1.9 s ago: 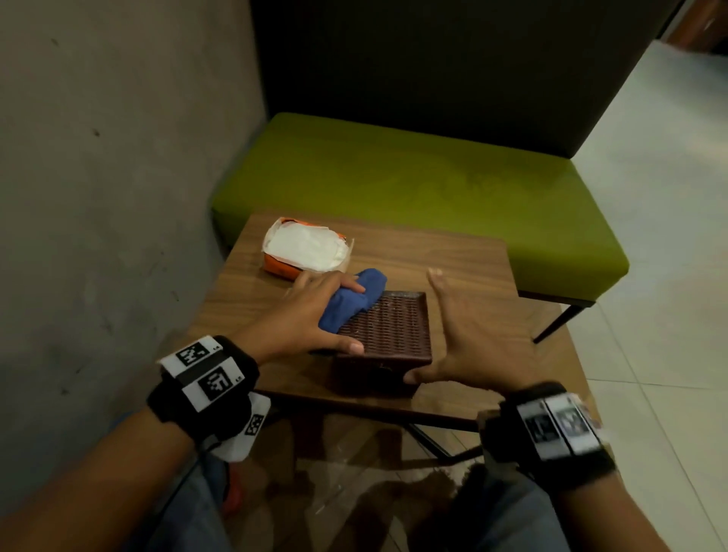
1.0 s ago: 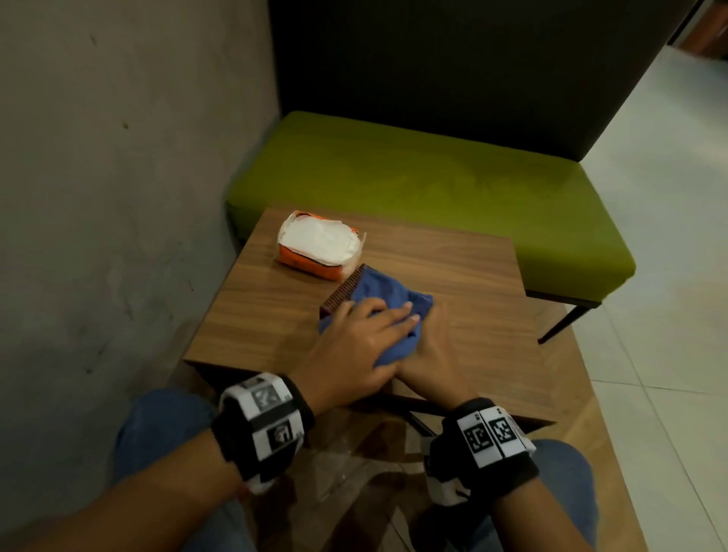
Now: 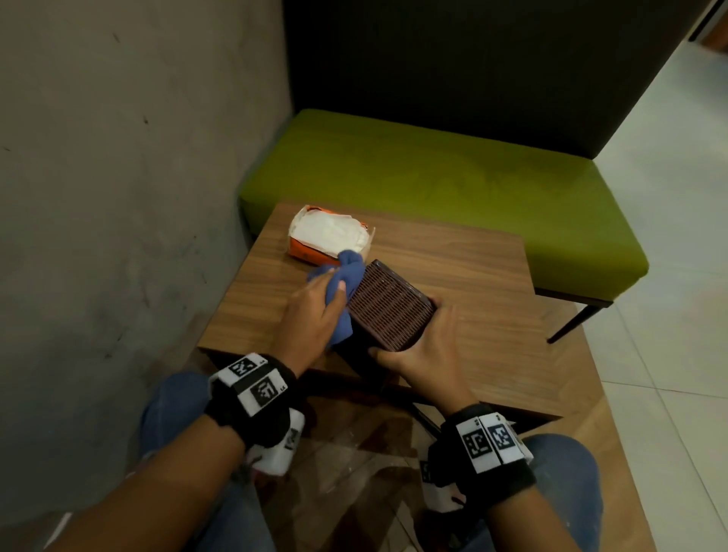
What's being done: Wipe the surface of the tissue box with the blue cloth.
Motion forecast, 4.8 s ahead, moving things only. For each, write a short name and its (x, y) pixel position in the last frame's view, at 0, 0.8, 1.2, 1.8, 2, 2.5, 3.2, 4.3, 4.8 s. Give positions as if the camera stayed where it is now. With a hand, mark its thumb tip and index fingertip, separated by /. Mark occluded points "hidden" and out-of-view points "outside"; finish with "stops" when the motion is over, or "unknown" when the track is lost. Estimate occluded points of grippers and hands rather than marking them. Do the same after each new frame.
brown woven tissue box: (387, 315) (371, 344) (403, 372) (386, 373) (375, 369) (371, 360) (388, 352) (385, 321) (364, 323)
blue cloth: (340, 291) (310, 311) (403, 344) (380, 340) (337, 336) (298, 316) (326, 323) (418, 343) (424, 343)
left hand: (345, 285)/(346, 277) (310, 287)/(313, 276) (424, 329)/(429, 312) (415, 324)/(410, 309) (368, 320)/(370, 307) (297, 284)/(300, 287) (335, 302)/(339, 294) (411, 360)/(421, 333) (412, 365)/(424, 333)
right hand: (369, 351)/(419, 299) (384, 393)/(412, 303) (393, 399)/(421, 314) (378, 397)/(401, 318) (385, 407)/(412, 322) (382, 411)/(420, 324) (387, 409)/(439, 334) (385, 389)/(439, 315) (390, 388)/(427, 319)

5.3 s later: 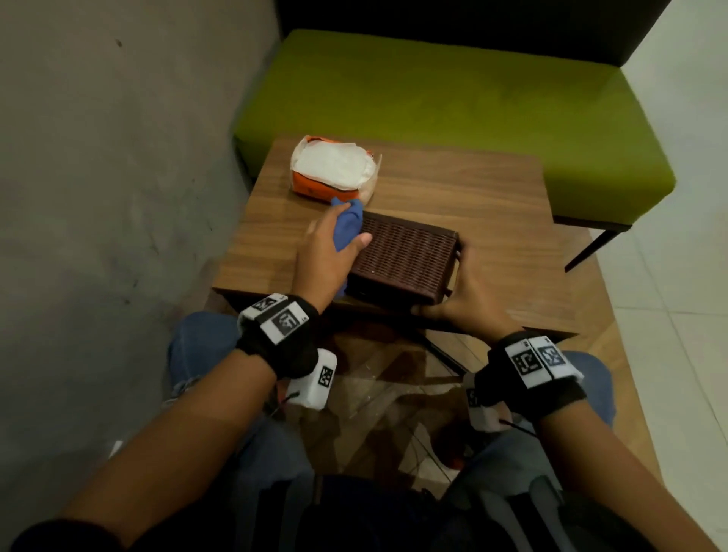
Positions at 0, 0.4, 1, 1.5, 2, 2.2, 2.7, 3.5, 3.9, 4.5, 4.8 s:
brown woven tissue box: (402, 261) (395, 258) (389, 265) (386, 274) (385, 261) (372, 242) (403, 257) (413, 269) (417, 263) (358, 262) (395, 278)
blue cloth: (347, 231) (357, 237) (389, 208) (366, 227) (373, 214) (416, 272) (371, 230) (333, 285) (354, 274) (432, 234) (340, 227)
left hand: (367, 232)/(350, 207) (366, 246)/(359, 221) (406, 208)/(413, 190) (377, 230)/(383, 211) (377, 226)/(378, 200) (409, 295)/(420, 264) (376, 247)/(375, 220) (362, 311)/(345, 211) (380, 306)/(385, 218) (439, 247)/(438, 209) (341, 231)/(337, 229)
right hand: (412, 310)/(448, 234) (370, 297)/(410, 198) (383, 302)/(414, 227) (388, 304)/(415, 227) (373, 293)/(402, 223) (390, 292)/(417, 228) (390, 302)/(433, 223) (421, 315)/(449, 232) (415, 314)/(473, 205) (387, 304)/(429, 235) (394, 316)/(447, 243)

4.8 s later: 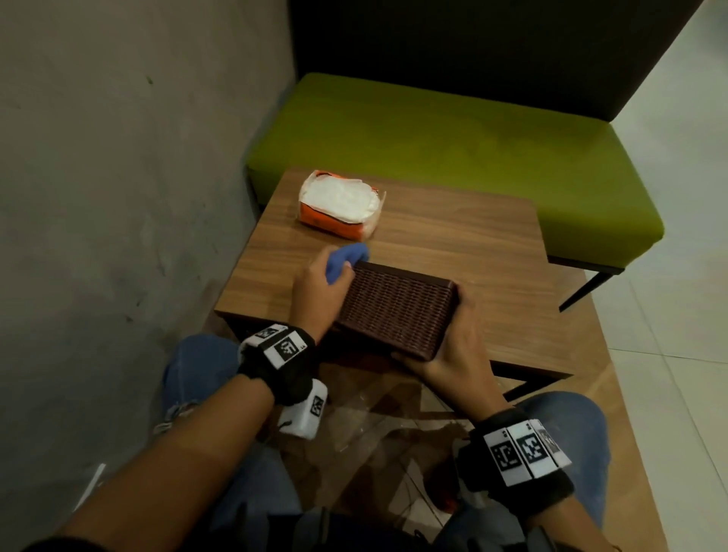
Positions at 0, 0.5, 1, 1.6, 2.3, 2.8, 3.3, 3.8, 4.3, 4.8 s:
brown woven tissue box: (396, 312) (407, 306) (412, 297) (410, 296) (377, 267) (425, 306) (413, 296) (399, 299) (444, 249) (446, 248)
blue cloth: (345, 259) (384, 273) (406, 267) (374, 249) (437, 279) (428, 265) (352, 264) (330, 327) (385, 301) (450, 302)
left hand: (346, 263)/(342, 261) (386, 293)/(384, 263) (411, 286)/(409, 256) (381, 242)/(367, 225) (431, 305)/(445, 267) (412, 287)/(425, 245) (365, 249)/(372, 242) (369, 269)/(392, 290) (425, 296)/(412, 273) (451, 337)/(463, 283)
right hand: (393, 349)/(447, 281) (391, 340)/(445, 279) (398, 333)/(446, 288) (403, 340)/(466, 274) (384, 330)/(422, 271) (400, 334)/(454, 277) (400, 342)/(468, 273) (418, 333)/(451, 264) (459, 286)/(460, 271) (476, 261)/(469, 276)

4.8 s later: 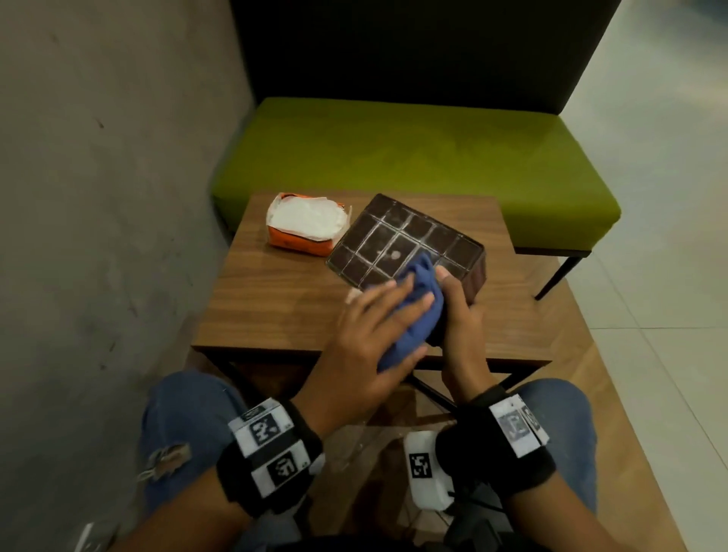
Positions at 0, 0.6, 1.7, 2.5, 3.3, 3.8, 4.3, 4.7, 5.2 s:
brown woven tissue box: (407, 256) (406, 283) (415, 278) (405, 275) (414, 280) (426, 278) (429, 279) (409, 257) (407, 282)
blue cloth: (415, 310) (374, 297) (416, 327) (407, 308) (412, 315) (404, 337) (374, 299) (377, 371) (296, 356)
left hand: (420, 344)/(424, 290) (372, 323)/(384, 283) (409, 359)/(426, 323) (408, 328)/(423, 286) (411, 329)/(425, 290) (396, 350)/(413, 311) (375, 314)/(383, 277) (389, 350)/(397, 337) (314, 273)/(318, 266)
right hand: (434, 266)/(436, 280) (421, 288)/(440, 293) (437, 282)/(453, 293) (434, 280)/(449, 290) (454, 291)/(464, 287) (468, 278)/(482, 275) (468, 284)/(478, 284) (460, 249)/(464, 252) (456, 256)/(436, 257)

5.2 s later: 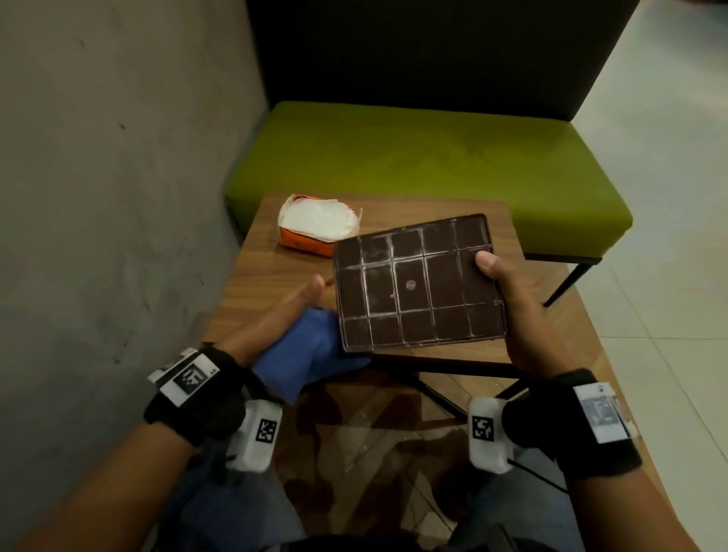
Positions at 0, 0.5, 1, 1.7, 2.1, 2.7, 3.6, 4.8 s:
brown woven tissue box: (417, 283) (408, 271) (427, 290) (434, 274) (442, 277) (429, 268) (448, 281) (440, 290)
blue cloth: (307, 353) (350, 373) (318, 309) (417, 325) (411, 336) (421, 306) (374, 308) (399, 345)
left hand: (326, 272)/(329, 265) (363, 293)/(361, 286) (318, 278)/(318, 266) (422, 342)/(425, 306) (408, 354)/(420, 323) (418, 326)/(427, 292) (371, 323)/(382, 297) (391, 344)/(402, 324)
right hand: (467, 258)/(446, 260) (452, 280)/(453, 258) (451, 285)/(461, 281) (461, 260)/(470, 266) (471, 254)/(478, 263) (455, 262)/(461, 273) (481, 260)/(484, 272) (473, 280)/(478, 281)

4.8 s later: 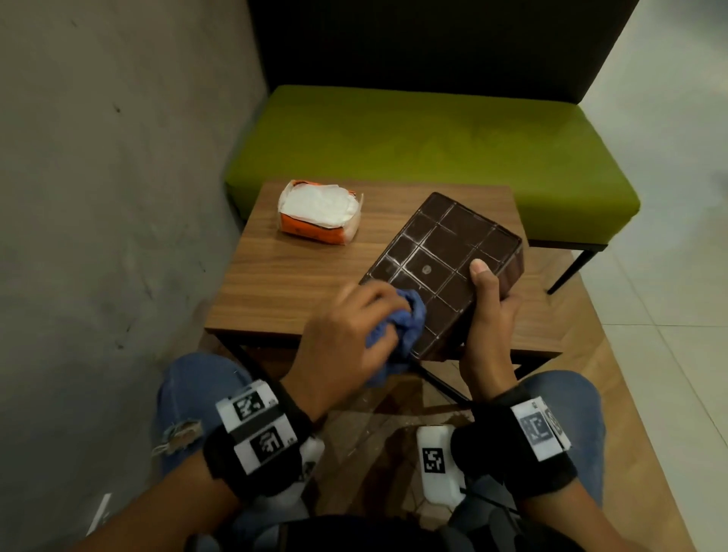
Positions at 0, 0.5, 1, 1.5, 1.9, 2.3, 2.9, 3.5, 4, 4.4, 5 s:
brown woven tissue box: (441, 273) (451, 268) (421, 260) (446, 249) (423, 268) (424, 279) (417, 289) (422, 275) (421, 277) (420, 279) (425, 273)
blue cloth: (399, 328) (340, 284) (354, 349) (366, 327) (376, 252) (403, 291) (390, 282) (402, 310) (407, 322) stops
left hand: (392, 327)/(403, 308) (356, 242)/(349, 246) (374, 309)/(371, 302) (359, 282)/(357, 280) (386, 267)/(378, 233) (400, 299)/(415, 274) (386, 293)/(401, 274) (397, 323)/(411, 302) (403, 334)/(416, 313) (404, 340)/(421, 309) (407, 338)/(421, 311)
right hand: (476, 262)/(480, 265) (491, 241)/(473, 254) (476, 222)/(436, 234) (473, 260)/(516, 256) (445, 264)/(491, 252) (455, 266)/(479, 250) (433, 265)/(465, 246) (449, 266)/(483, 252) (454, 262)/(486, 251) stops

